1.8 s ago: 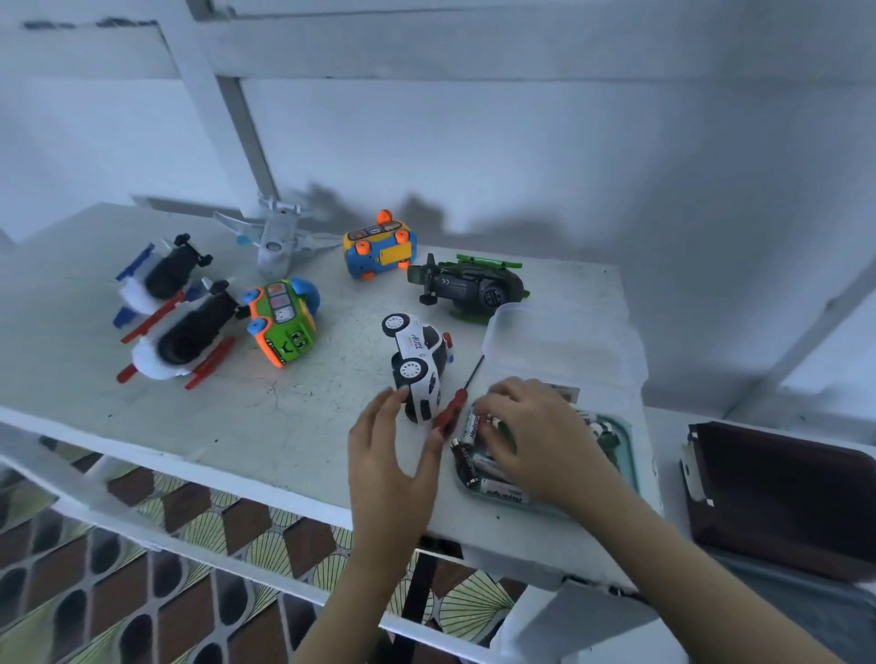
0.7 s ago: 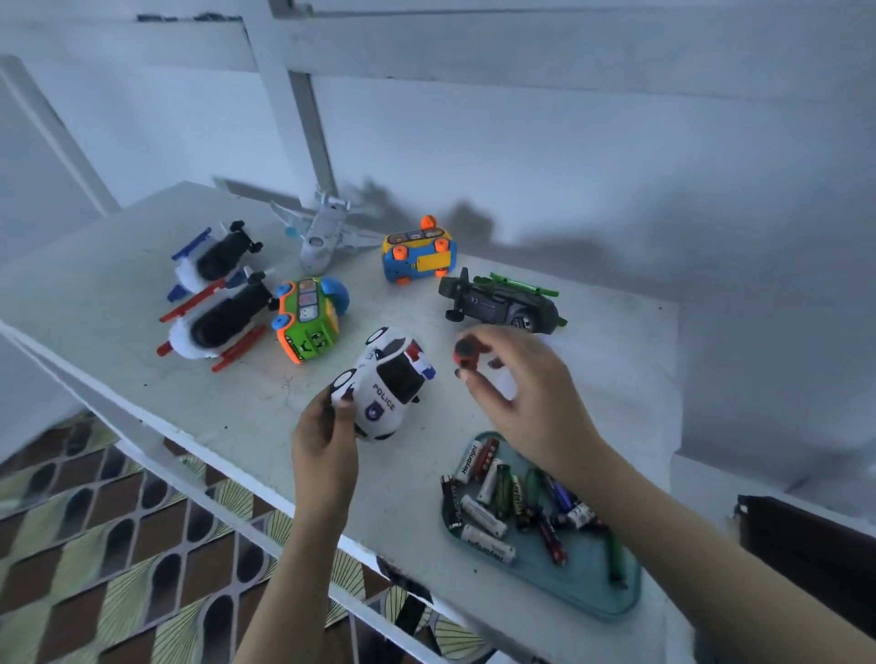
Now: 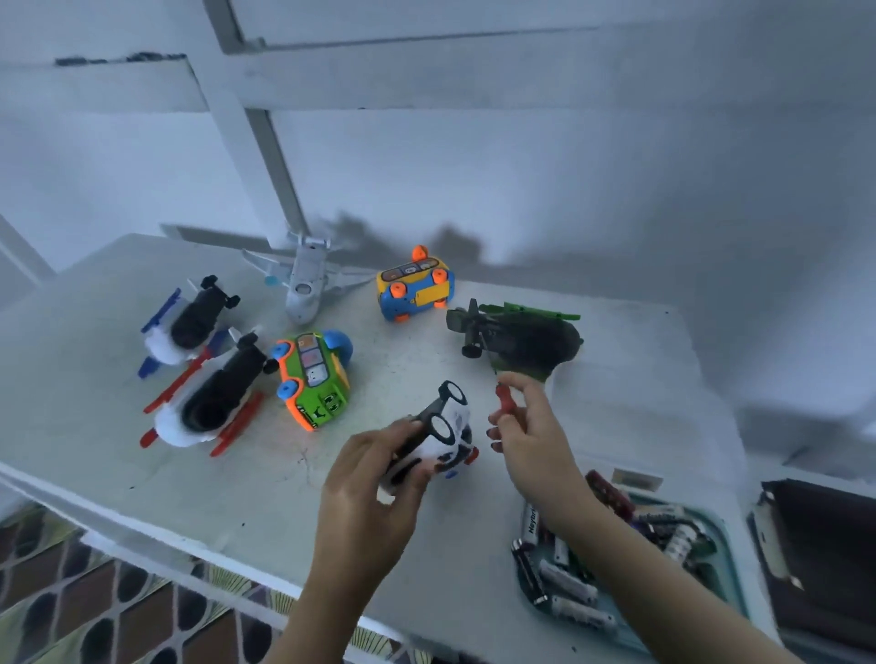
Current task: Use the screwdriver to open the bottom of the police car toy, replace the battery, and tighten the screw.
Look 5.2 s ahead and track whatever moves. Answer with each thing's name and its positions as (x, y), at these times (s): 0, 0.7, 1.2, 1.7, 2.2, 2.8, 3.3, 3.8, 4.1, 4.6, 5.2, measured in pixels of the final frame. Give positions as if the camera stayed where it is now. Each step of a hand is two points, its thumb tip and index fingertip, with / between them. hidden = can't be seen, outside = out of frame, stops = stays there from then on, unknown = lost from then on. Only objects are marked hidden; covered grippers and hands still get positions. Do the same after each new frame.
white and black police toy car: (434, 438) (423, 440) (422, 443) (438, 428) (447, 425) stops
red-handled screwdriver: (505, 397) (499, 404) (471, 396) (499, 376) (493, 386) (480, 402) (469, 405) (479, 408) (459, 410) (464, 388) (466, 381)
black battery cover: hidden (436, 399) (428, 406) (444, 396) (454, 391) stops
left hand: (431, 456)/(422, 421) (436, 527)/(418, 413) (429, 524)/(397, 377) (447, 505)/(415, 371) (446, 485)/(432, 362) stops
right hand: (504, 410)/(489, 378) (443, 419)/(479, 394) (434, 423)/(458, 391) (490, 396)/(489, 350) (520, 372)/(539, 355) (497, 396)/(508, 372) (484, 402)/(490, 376) (500, 404)/(510, 381) (471, 415)/(473, 384) (492, 363)/(501, 335) (489, 356)/(480, 333)

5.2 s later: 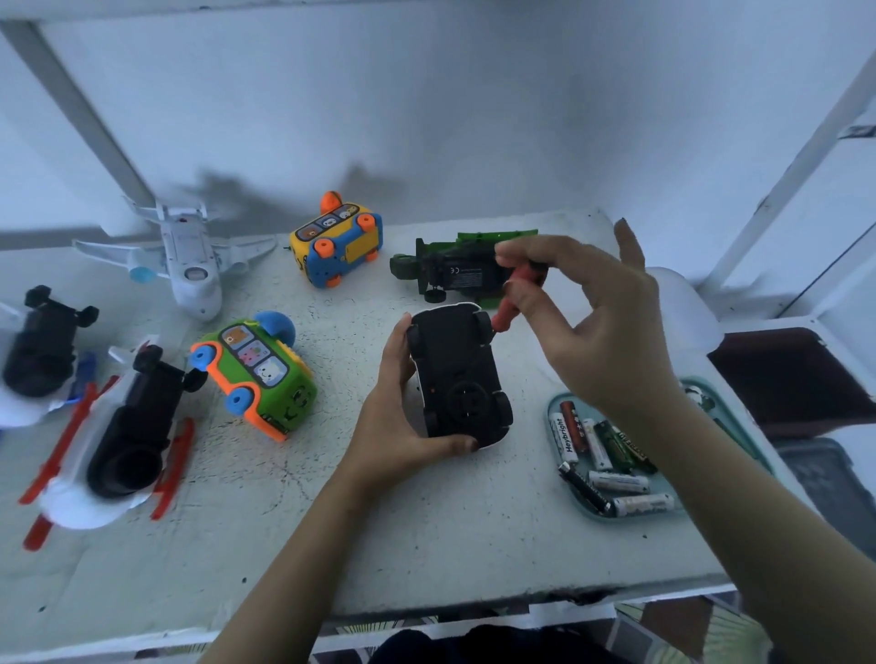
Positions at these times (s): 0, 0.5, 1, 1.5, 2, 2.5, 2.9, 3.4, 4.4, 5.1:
white and black police toy car: (458, 375) (460, 374) (458, 374) (458, 375) (458, 374) (458, 375) (456, 375) (443, 400) stops
red-handled screwdriver: (506, 312) (505, 309) (489, 320) (491, 322) (487, 328) (494, 321) (504, 318) (500, 330) (509, 330) (505, 317)
black battery cover: (452, 340) (452, 340) (449, 340) (450, 341) (449, 340) (449, 341) (448, 341) (418, 376) (412, 388) (412, 386)
left hand: (476, 442)/(415, 316) (481, 439)/(415, 314) (486, 436)/(412, 309) (483, 437)/(410, 312) (482, 436)/(411, 312) (484, 437)/(413, 312) (481, 435)/(406, 315) (464, 431)/(361, 352) (451, 438)/(417, 347) (452, 437)/(413, 347)
right hand: (515, 280)/(501, 254) (505, 270)/(492, 240) (482, 276)/(478, 237) (477, 275)/(476, 255) (472, 287)/(464, 259) (487, 287)/(485, 255) (531, 287)/(505, 257) (519, 296)/(514, 268) (524, 293)/(530, 277) (523, 271)/(521, 251)

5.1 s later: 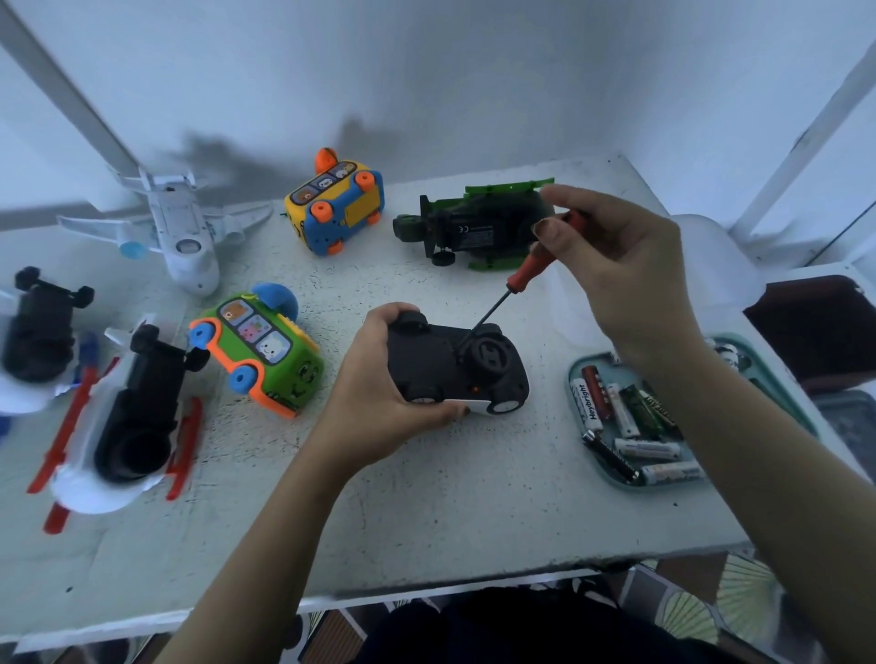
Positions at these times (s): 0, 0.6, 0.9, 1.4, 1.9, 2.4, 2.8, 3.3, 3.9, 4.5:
red-handled screwdriver: (521, 278) (518, 276) (512, 271) (513, 272) (502, 267) (506, 270) (489, 260) (494, 267) (499, 271) (507, 273)
right hand: (542, 225)/(538, 202) (545, 218)/(546, 170) (543, 202)/(523, 201) (548, 210)/(523, 194) (521, 210)/(507, 186) (507, 206)/(510, 182) (511, 202)/(486, 195) (502, 202)/(496, 187) (513, 208)/(497, 189) (524, 209)/(509, 183)

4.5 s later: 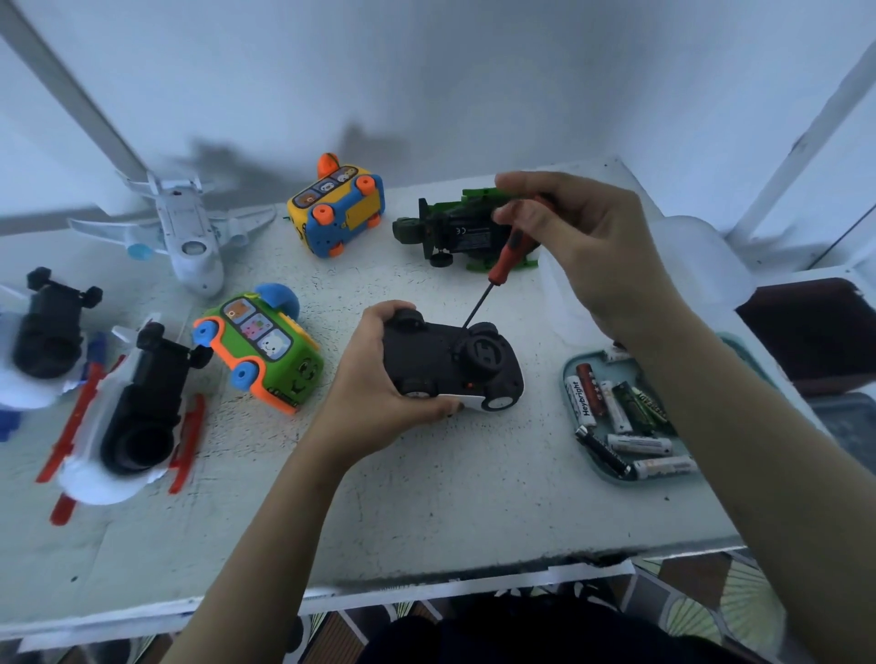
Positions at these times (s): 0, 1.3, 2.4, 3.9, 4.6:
right hand: (517, 209)/(502, 184) (505, 201)/(493, 172) (511, 201)/(506, 178) (536, 212)/(525, 166) (533, 216)/(506, 189)

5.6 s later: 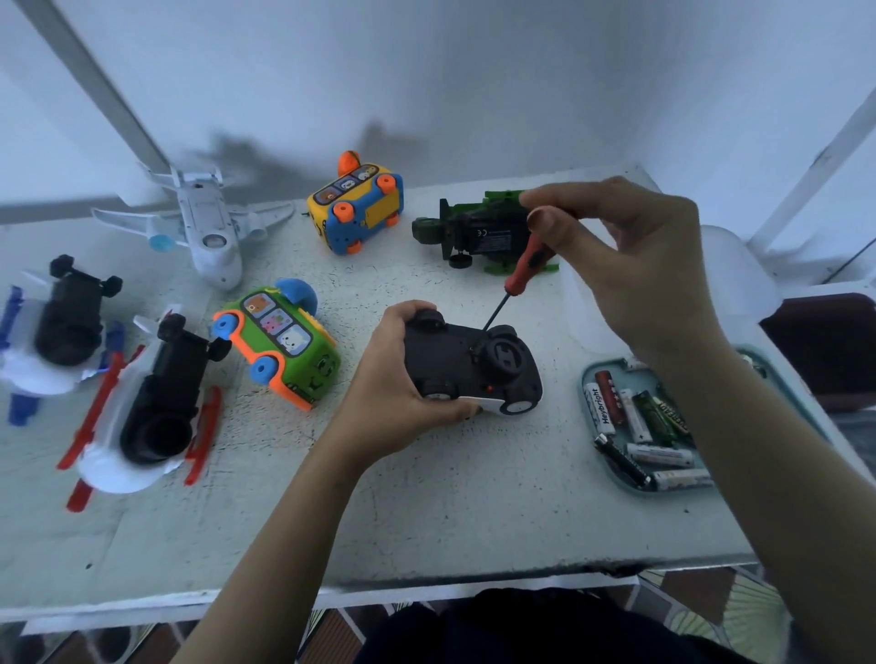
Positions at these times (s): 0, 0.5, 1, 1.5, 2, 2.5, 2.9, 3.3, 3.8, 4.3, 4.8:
white and black police toy car: (471, 363) (472, 363) (472, 365) (471, 366) (480, 369) (489, 362) (466, 326) (455, 335) (406, 333) (413, 322) (419, 315)
red-handled screwdriver: (519, 279) (535, 282) (540, 280) (586, 268) (584, 285) (550, 308) (555, 312) (510, 329) (499, 374) (481, 376) (471, 382)
black battery cover: (438, 356) (438, 355) (437, 357) (435, 357) (436, 351) (450, 326) (455, 284) (456, 295) (426, 310) (433, 305) (438, 301)
left hand: (478, 406)/(442, 312) (478, 407)/(442, 315) (478, 408)/(442, 313) (474, 411)/(441, 315) (490, 430)/(457, 298) (477, 398)/(427, 259) (540, 418)/(423, 314) (489, 394)/(411, 318) (412, 390)/(367, 304) (415, 370)/(375, 289) (429, 365)/(380, 290)
right hand: (533, 208)/(521, 201) (551, 213)/(544, 198) (580, 231)/(545, 208) (626, 234)/(623, 242) (564, 304)/(563, 323) (518, 344)/(519, 354) (500, 335)/(489, 340) (483, 340)/(476, 370) (494, 374)/(512, 408) (482, 371)/(480, 402) (469, 378)/(464, 405)

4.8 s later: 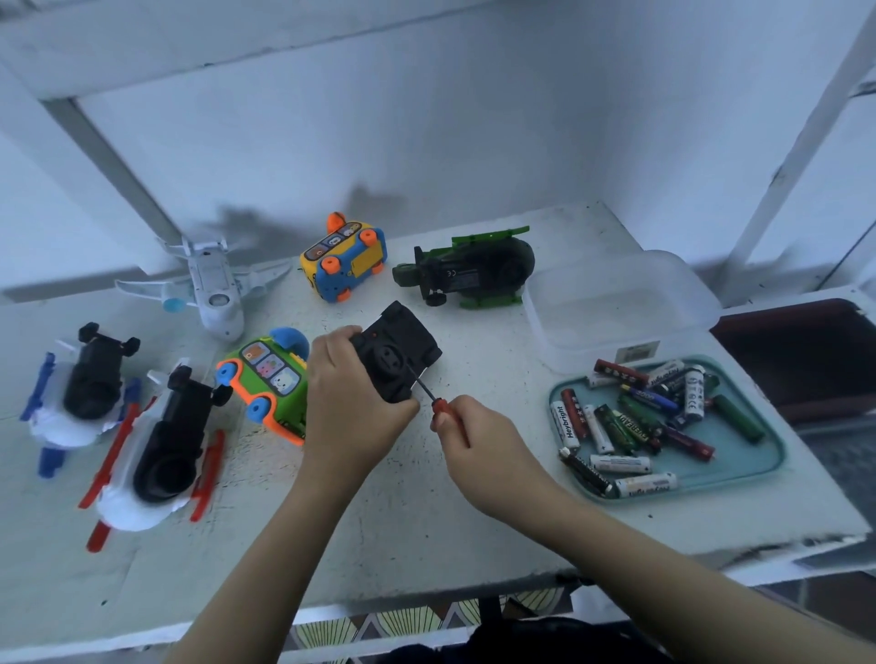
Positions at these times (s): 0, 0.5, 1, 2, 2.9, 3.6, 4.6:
white and black police toy car: (394, 350) (395, 351) (410, 327) (392, 345) (495, 312) (554, 257) (555, 252)
red-handled screwdriver: (441, 407) (453, 408) (472, 416) (519, 325) (602, 286) (651, 319) (648, 287)
black battery cover: (412, 337) (410, 337) (429, 347) (454, 362) stops
left hand: (407, 395)/(358, 331) (388, 409)/(377, 335) (370, 389)/(397, 332) (407, 405)/(359, 323) (496, 365)/(460, 282) (559, 300)/(510, 236) (559, 292)/(517, 238)
right hand: (437, 403)/(438, 428) (453, 410)/(440, 435) (472, 416)/(458, 443) (482, 341)/(486, 351) (581, 290)/(567, 307) (647, 324)/(629, 312) (660, 294)/(639, 285)

